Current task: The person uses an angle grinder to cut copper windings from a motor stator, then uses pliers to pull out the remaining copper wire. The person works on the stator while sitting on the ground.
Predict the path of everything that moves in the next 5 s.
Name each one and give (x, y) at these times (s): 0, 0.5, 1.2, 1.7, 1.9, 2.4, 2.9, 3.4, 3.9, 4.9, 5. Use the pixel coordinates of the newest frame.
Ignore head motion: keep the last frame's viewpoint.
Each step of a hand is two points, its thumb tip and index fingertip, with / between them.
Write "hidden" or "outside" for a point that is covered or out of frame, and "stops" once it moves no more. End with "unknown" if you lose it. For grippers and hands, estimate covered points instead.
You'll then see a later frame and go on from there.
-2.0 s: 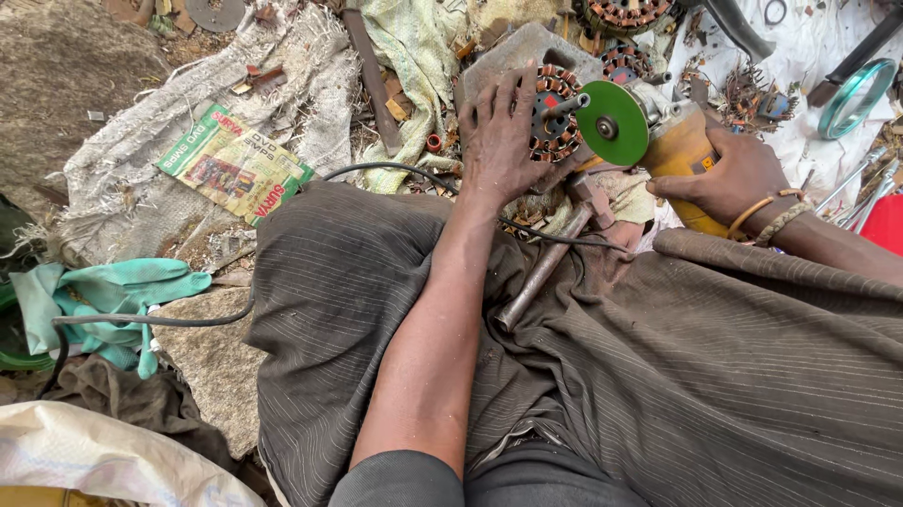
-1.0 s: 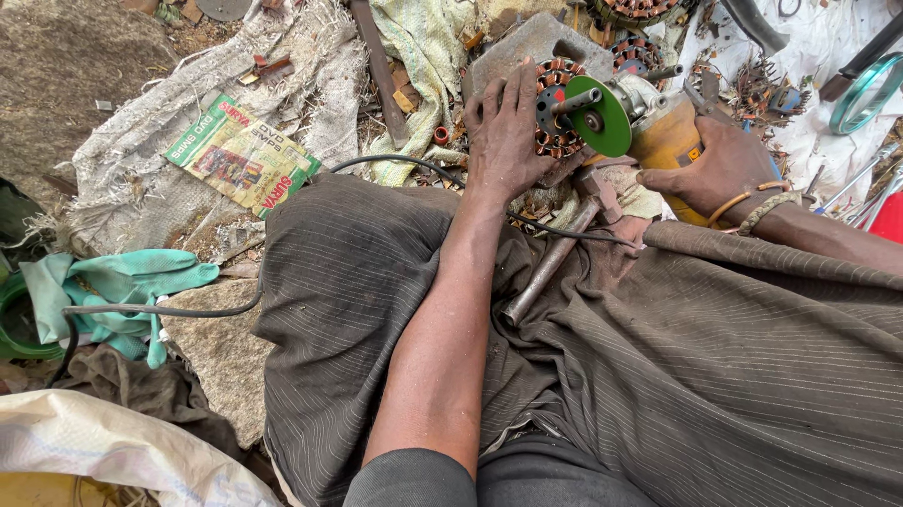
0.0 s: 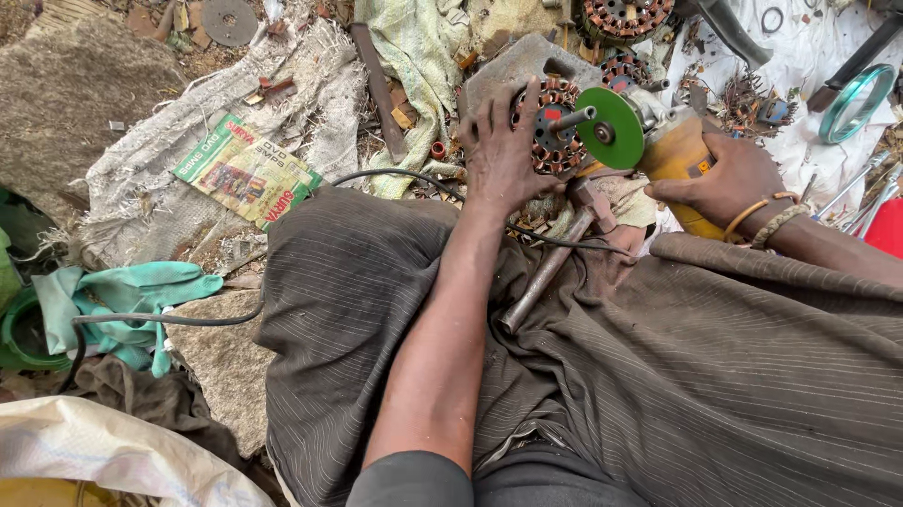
yellow angle grinder with green disc: (669, 146) (657, 148) (654, 150) (681, 148) (674, 153) (665, 156) (659, 154) (687, 151) (671, 159) (666, 156) (677, 160)
left hand: (559, 197)/(526, 86) (551, 188)/(525, 84) (552, 186)/(523, 85) (581, 180)/(553, 73) (561, 200)/(547, 87) (564, 194)/(530, 83) (563, 190)/(528, 83) (572, 185)/(526, 87) (568, 193)/(540, 86) (569, 183)/(530, 85) (566, 184)/(534, 83)
right hand: (652, 195)/(690, 168) (645, 193)/(682, 166) (641, 193)/(677, 164) (661, 191)/(697, 171) (657, 197)/(693, 177) (649, 202)/(685, 177) (644, 201)/(679, 170) (664, 199)/(709, 180) (654, 205)/(690, 183) (653, 203)/(685, 177) (661, 206)/(694, 183)

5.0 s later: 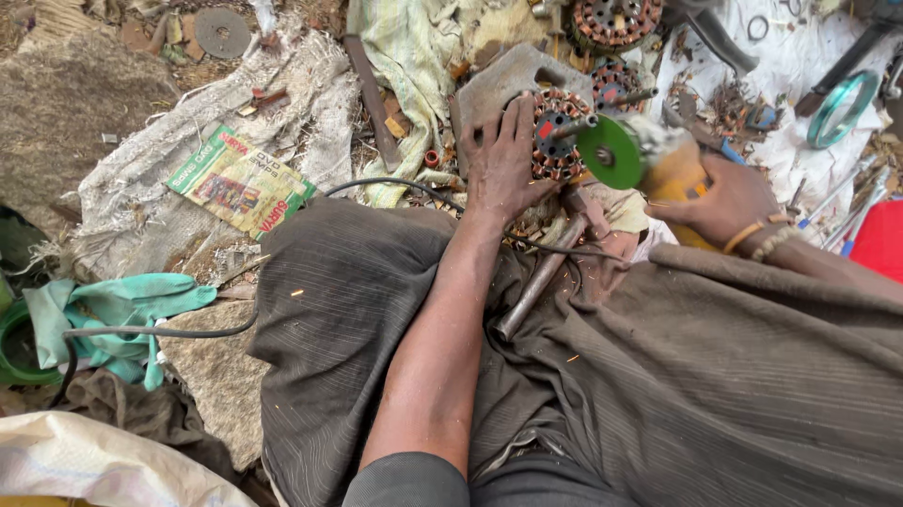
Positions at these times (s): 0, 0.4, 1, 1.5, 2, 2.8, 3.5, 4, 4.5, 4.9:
yellow angle grinder with green disc: (667, 166) (677, 161) (663, 162) (651, 153) (655, 160) (667, 164) (652, 155) (670, 164) (668, 163) (661, 160)
right hand: (652, 212)/(685, 189) (656, 205)/(696, 189) (646, 208)/(680, 185) (638, 199)/(672, 171) (641, 204)/(678, 175) (649, 209)/(684, 188) (637, 199)/(666, 169) (654, 209)/(690, 185) (648, 210)/(690, 191) (642, 207)/(680, 183)

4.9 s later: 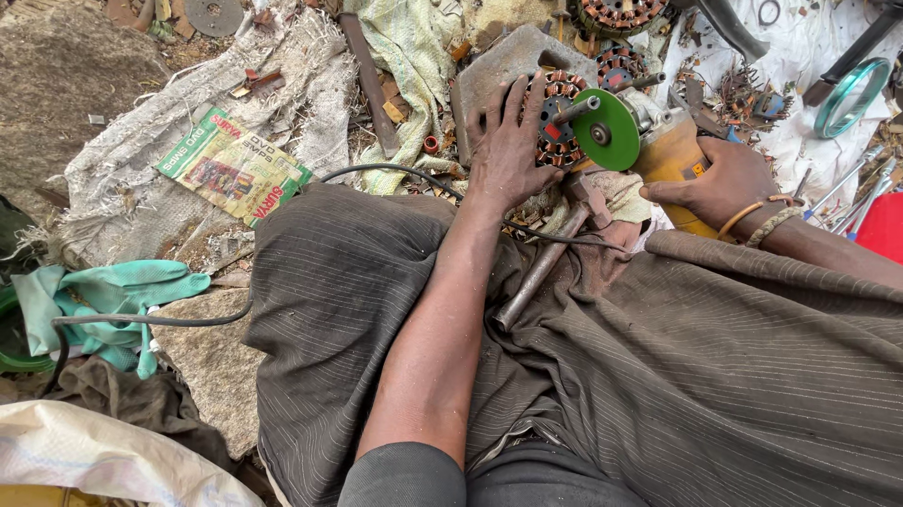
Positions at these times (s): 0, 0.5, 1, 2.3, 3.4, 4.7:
yellow angle grinder with green disc: (666, 148) (657, 141) (668, 151) (661, 141) (670, 144) (689, 146)
left hand: (558, 182)/(538, 76) (560, 180)/(530, 77) (563, 175)/(528, 79) (564, 178)/(533, 74) (565, 180)/(541, 70) (564, 174)/(552, 60)
right hand: (645, 197)/(684, 173) (640, 186)/(673, 155) (652, 199)/(688, 174) (642, 186)/(679, 155) (650, 193)/(688, 173) (661, 193)/(696, 175)

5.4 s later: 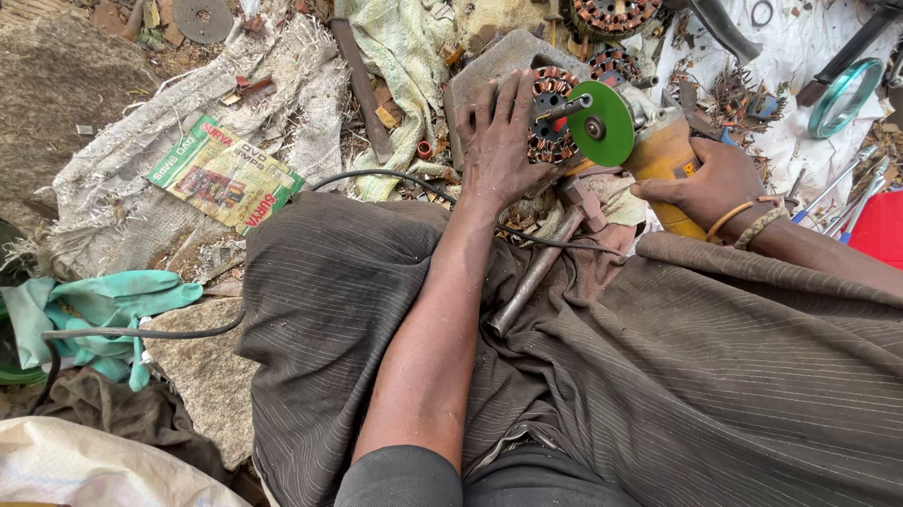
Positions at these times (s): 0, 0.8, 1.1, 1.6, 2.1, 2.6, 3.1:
yellow angle grinder with green disc: (659, 146) (653, 142) (649, 142) (649, 146) (679, 147) (663, 150) (651, 143)
right hand: (637, 194)/(678, 175) (632, 192)/(670, 169) (629, 189)/(669, 159) (632, 191)/(666, 157) (651, 193)/(695, 177) (642, 197)/(679, 177) (631, 190)/(668, 164)

